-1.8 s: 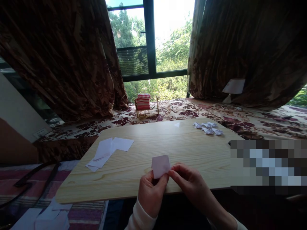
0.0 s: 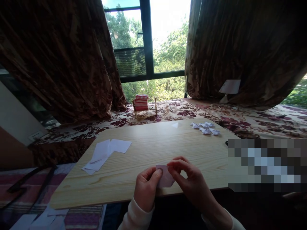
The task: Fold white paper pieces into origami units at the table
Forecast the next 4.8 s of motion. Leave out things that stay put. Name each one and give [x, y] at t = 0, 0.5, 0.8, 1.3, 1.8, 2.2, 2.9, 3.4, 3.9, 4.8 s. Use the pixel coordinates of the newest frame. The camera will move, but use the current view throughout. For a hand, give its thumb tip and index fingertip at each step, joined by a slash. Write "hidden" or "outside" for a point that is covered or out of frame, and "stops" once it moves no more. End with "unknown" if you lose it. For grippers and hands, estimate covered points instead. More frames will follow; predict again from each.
small folded white paper unit: [165, 176] [164, 178] [164, 180] [164, 181] [166, 178] [168, 179] [174, 178] [166, 166] stops
left hand: [163, 169]/[166, 168] [162, 169]/[167, 170] [162, 169]/[167, 170] [162, 168]/[165, 175] [163, 169]/[168, 172] [164, 171]/[168, 175] [167, 172]/[167, 181] [160, 167]/[162, 174] [161, 168]/[165, 171] [169, 173]/[171, 183]
right hand: [170, 168]/[166, 168] [173, 173]/[162, 170] [174, 174]/[161, 170] [174, 176]/[161, 174] [171, 172]/[171, 174] [171, 172]/[173, 177] [176, 164]/[176, 173] [177, 178]/[166, 170] [174, 174]/[167, 177] [172, 168]/[171, 172]

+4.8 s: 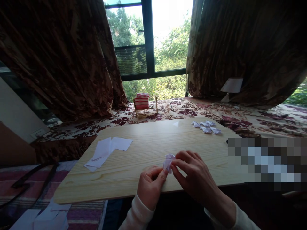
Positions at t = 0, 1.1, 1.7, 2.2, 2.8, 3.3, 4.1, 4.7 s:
small folded white paper unit: [169, 164] [167, 161] [168, 163] [169, 165] [170, 172] [171, 167] [172, 171] [176, 165]
left hand: [169, 170]/[172, 180] [169, 170]/[170, 181] [170, 172]/[172, 181] [171, 172]/[174, 176] [172, 176]/[176, 183] [167, 170]/[168, 174] [168, 172]/[169, 182] [172, 159]/[174, 169]
right hand: [173, 165]/[171, 169] [168, 164]/[167, 167] [172, 163]/[172, 166] [173, 163]/[172, 171] [170, 168]/[176, 178] [172, 165]/[172, 173] [177, 169]/[174, 173] [179, 156]/[180, 165]

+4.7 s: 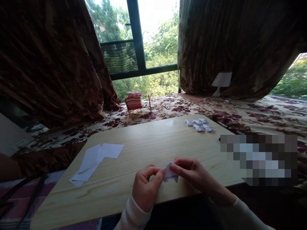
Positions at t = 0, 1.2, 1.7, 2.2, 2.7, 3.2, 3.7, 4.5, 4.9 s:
small folded white paper unit: [170, 172] [215, 125] [214, 131] hidden hidden hidden hidden hidden hidden
white rectangular paper sheet: [112, 151] [112, 151] [112, 151] [112, 151] [107, 152] [127, 142] [140, 156] [141, 160] [145, 152]
white paper square: [92, 155] [92, 155] [92, 155] [92, 157] [79, 154] [84, 155] [97, 153] stops
right hand: [171, 166]/[173, 175] [218, 119]/[218, 122] unknown

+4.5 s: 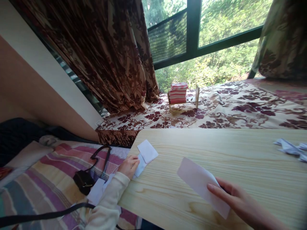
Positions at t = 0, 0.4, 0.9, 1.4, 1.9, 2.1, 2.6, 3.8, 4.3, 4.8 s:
white rectangular paper sheet: [203, 186] [212, 181] [247, 214] [247, 229] [238, 226] [241, 226] [241, 218] [243, 229] [245, 229] outside
left hand: [141, 162]/[142, 163] [209, 192]/[210, 190] [256, 226]/[249, 226] [247, 224]/[241, 221] [231, 210]/[232, 222] [249, 229]/[238, 220] [247, 226]/[233, 213] outside outside outside
right hand: [208, 187]/[202, 190] [226, 201]/[212, 194] outside/[251, 221] outside/[251, 223] outside/[238, 225] [264, 229]/[242, 205] outside/[248, 229] outside/[262, 220] outside outside

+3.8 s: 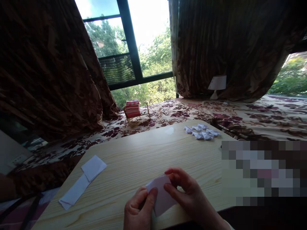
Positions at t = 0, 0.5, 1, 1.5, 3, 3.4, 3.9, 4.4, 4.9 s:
white rectangular paper sheet: [162, 194] [163, 194] [168, 198] [169, 201] [169, 203] [156, 174] [151, 171] [151, 173] [156, 177]
left hand: [158, 191]/[159, 198] [159, 193]/[158, 204] [158, 195]/[159, 196] [158, 195]/[159, 199] [161, 199]/[162, 208] [152, 184]/[150, 202] [148, 183]/[150, 193] [147, 183]/[150, 199] [153, 187]/[155, 201]
right hand: [165, 185]/[164, 176] [166, 181]/[165, 185] [165, 184]/[165, 189] [165, 184]/[164, 182] [167, 183]/[168, 190] [174, 173]/[170, 169] [153, 178]/[154, 177] [160, 179]/[160, 181] [160, 168]/[157, 169]

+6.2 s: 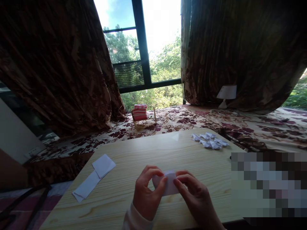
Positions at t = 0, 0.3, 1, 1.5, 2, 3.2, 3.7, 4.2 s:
white rectangular paper sheet: [167, 183] [168, 182] [169, 184] [171, 191] [167, 186] [163, 183] [165, 188] [165, 178]
left hand: [163, 177]/[164, 178] [166, 177]/[168, 181] [167, 178]/[169, 183] [165, 178]/[163, 175] [162, 182]/[165, 189] [160, 179]/[160, 184] [163, 178]/[167, 184] [171, 186]/[171, 199]
right hand: [175, 181]/[175, 186] [175, 180]/[174, 183] [175, 174]/[172, 176] [171, 177]/[171, 182] [168, 176]/[167, 183] [169, 177]/[170, 193] [172, 185]/[177, 196] [172, 182]/[173, 193]

